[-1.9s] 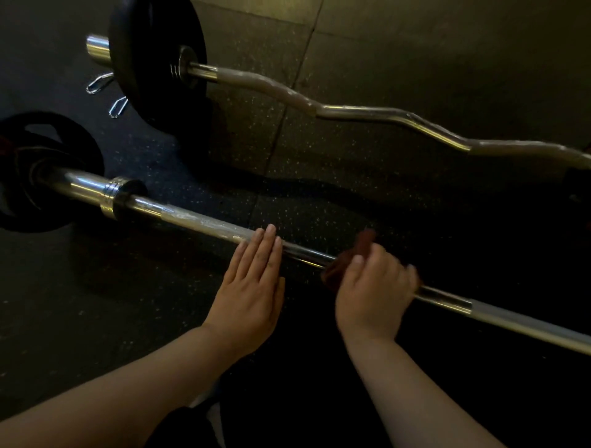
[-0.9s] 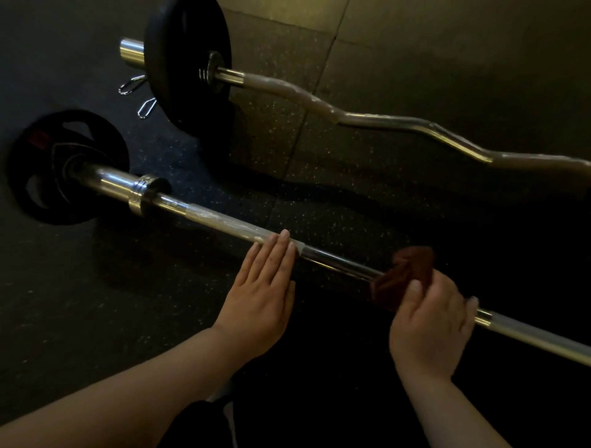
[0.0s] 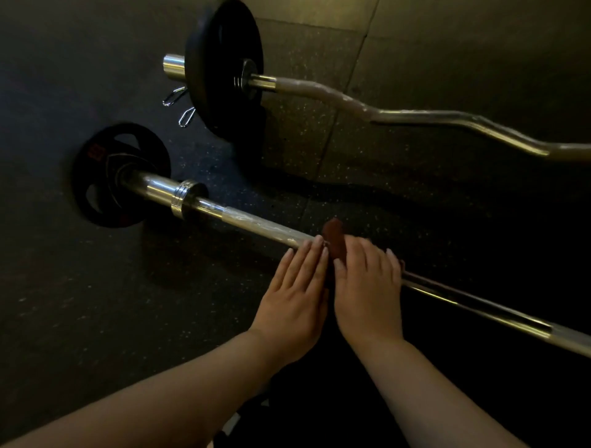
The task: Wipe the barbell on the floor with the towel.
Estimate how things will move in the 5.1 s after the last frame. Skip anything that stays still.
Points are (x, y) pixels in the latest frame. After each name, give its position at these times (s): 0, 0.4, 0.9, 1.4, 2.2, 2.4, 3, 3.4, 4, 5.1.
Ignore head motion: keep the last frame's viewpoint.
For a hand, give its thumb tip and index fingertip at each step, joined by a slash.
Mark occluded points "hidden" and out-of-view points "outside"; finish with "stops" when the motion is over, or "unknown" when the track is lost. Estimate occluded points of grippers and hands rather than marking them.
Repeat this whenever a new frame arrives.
dark red towel: (336, 241) (321, 235) (315, 232) (316, 222) (279, 212) (290, 218) (263, 210) (290, 221) (273, 216) (295, 219)
left hand: (328, 292)/(325, 249) (309, 289)/(304, 251) (307, 279)/(296, 238) (328, 269)/(324, 222) (307, 235)/(309, 226) (314, 262)/(313, 229) (275, 231)/(273, 210) (309, 263)/(309, 230) (282, 236)/(279, 214) (317, 238)/(319, 226)
right hand: (340, 261)/(348, 239) (322, 256)/(330, 233) (317, 251)/(329, 217) (323, 261)/(329, 206) (327, 263)/(322, 214) (331, 267)/(321, 216) (329, 269)/(320, 216) (325, 266)/(318, 216) (325, 266)/(319, 219) (348, 287)/(345, 253)

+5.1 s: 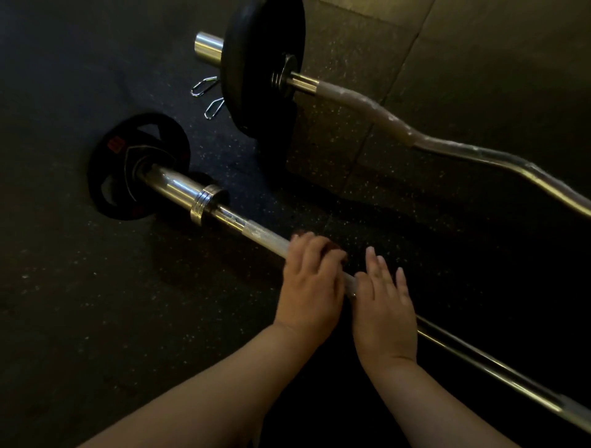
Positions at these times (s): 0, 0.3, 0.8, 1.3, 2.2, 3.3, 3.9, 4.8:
dark red towel: (319, 247) (313, 244) (302, 234) (307, 239) (284, 224) (303, 235) (357, 267) (339, 263)
left hand: (340, 273)/(342, 257) (315, 262)/(316, 242) (319, 254)/(322, 242) (320, 278)/(324, 248) (300, 248)/(302, 219) (298, 241)/(301, 222) (351, 283)/(352, 252) (334, 283)/(341, 256)
right hand: (360, 320)/(362, 284) (346, 291)/(357, 264) (347, 265)/(354, 250) (346, 266)/(353, 251) (341, 264)/(350, 251) (370, 274)/(379, 260) (376, 276)/(387, 259) (363, 257)/(368, 244)

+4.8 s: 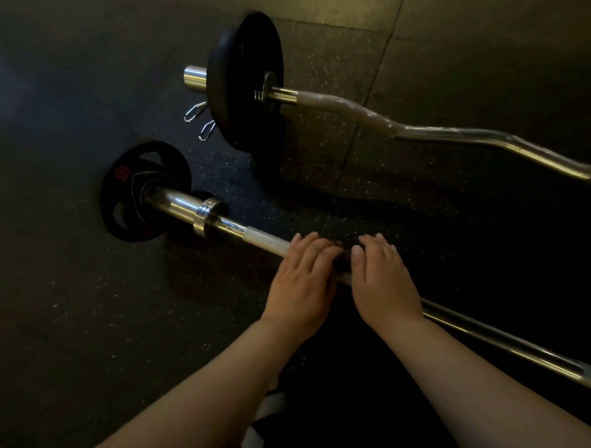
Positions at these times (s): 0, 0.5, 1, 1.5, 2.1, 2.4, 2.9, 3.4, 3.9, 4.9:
dark red towel: (336, 256) (298, 237) (279, 230) (294, 235) (285, 234) (293, 234) (269, 228) (255, 222) (247, 221) (260, 225)
left hand: (333, 275)/(338, 249) (297, 245)/(300, 224) (281, 238)/(285, 229) (301, 249)/(301, 227) (275, 252)/(276, 222) (296, 266)/(298, 238) (263, 243)/(264, 221) (252, 235)/(253, 219) (245, 242)/(244, 224) (257, 245)/(259, 225)
right hand: (358, 246)/(364, 235) (351, 255)/(360, 243) (332, 253)/(345, 240) (335, 250)/(345, 241) (337, 249)/(345, 240) (322, 242)/(328, 239) (325, 241)/(328, 238) (324, 244)/(328, 241) stops

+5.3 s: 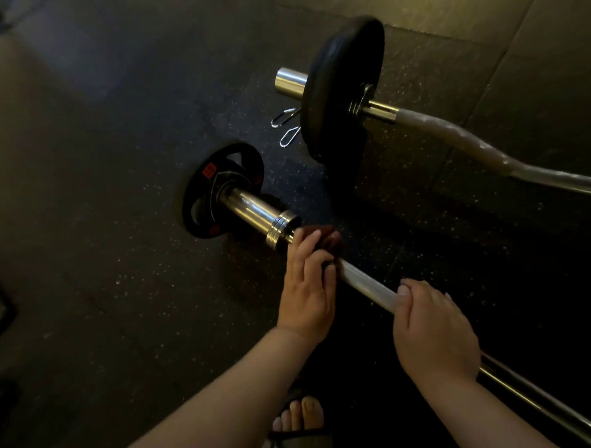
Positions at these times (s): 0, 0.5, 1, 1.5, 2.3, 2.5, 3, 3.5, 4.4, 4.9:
dark red towel: (325, 242) (319, 240) (346, 256) (324, 238) (381, 276) (366, 264) (381, 273) (437, 310) (421, 301) (412, 294)
left hand: (329, 267)/(333, 257) (323, 265)/(325, 255) (349, 267)/(353, 249) (325, 250)/(325, 234) (376, 292)/(379, 268) (375, 287)/(376, 265) (389, 298)/(389, 273) (441, 339)/(448, 314) (416, 321)/(426, 291) (412, 304)/(417, 274)
right hand: (405, 289)/(400, 284) (403, 291)/(398, 287) (404, 290)/(399, 285) (405, 290)/(399, 285) (434, 307)/(438, 294) (444, 312)/(444, 299) (449, 311)/(449, 293) (467, 322)/(470, 305) (468, 325)/(466, 306) (478, 324)/(479, 308)

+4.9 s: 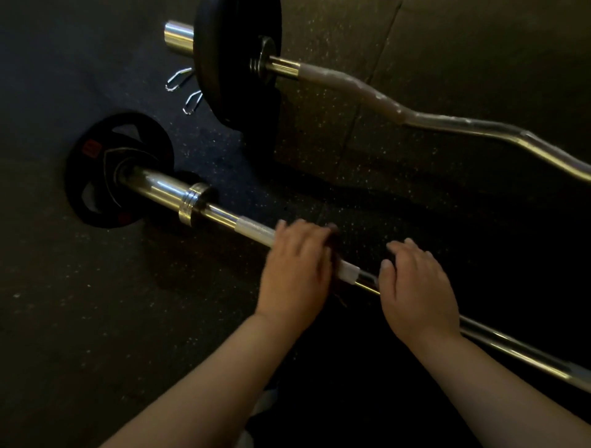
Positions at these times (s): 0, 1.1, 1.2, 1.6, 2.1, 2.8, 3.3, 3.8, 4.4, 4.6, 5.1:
dark red towel: (327, 244) (247, 208) (246, 210) (229, 203) (281, 222) (273, 223) (290, 233) (294, 231) (361, 261) (315, 234) (333, 245)
left hand: (327, 253)/(330, 225) (255, 230)/(254, 206) (260, 241)/(253, 211) (236, 226)/(233, 202) (298, 251)/(303, 225) (268, 222)/(274, 206) (291, 242)/(294, 220) (295, 240)/(299, 220) (354, 276)/(360, 249) (314, 246)/(317, 223) (341, 267)/(342, 238)
right hand: (386, 260)/(389, 246) (326, 242)/(333, 227) (325, 242)/(330, 227) (325, 243)/(329, 230) (325, 242)/(331, 233) (342, 244)/(344, 237) (351, 242)/(350, 228) (352, 241)/(350, 225) (375, 253)/(370, 244) stops

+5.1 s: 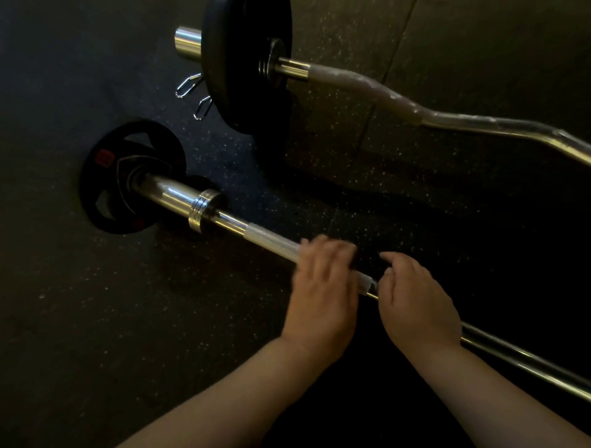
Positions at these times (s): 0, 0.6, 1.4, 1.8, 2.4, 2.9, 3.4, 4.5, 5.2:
dark red towel: (344, 254) (324, 240) (252, 214) (240, 206) (246, 220) (182, 174) (188, 195) (162, 183) (178, 190)
left hand: (352, 277)/(353, 246) (321, 245)/(325, 231) (257, 235)/(255, 212) (246, 232)/(242, 205) (254, 255)/(251, 215) (191, 214)/(188, 185) (166, 207)/(167, 181) (166, 214)/(146, 182) (188, 172)/(192, 183)
right hand: (388, 264)/(383, 248) (384, 265)/(380, 248) (312, 235)/(312, 220) (304, 246)/(311, 238) (312, 263)/(314, 238) (270, 249)/(283, 220) (206, 214)/(223, 180) (202, 224)/(218, 181) (203, 225)/(217, 182)

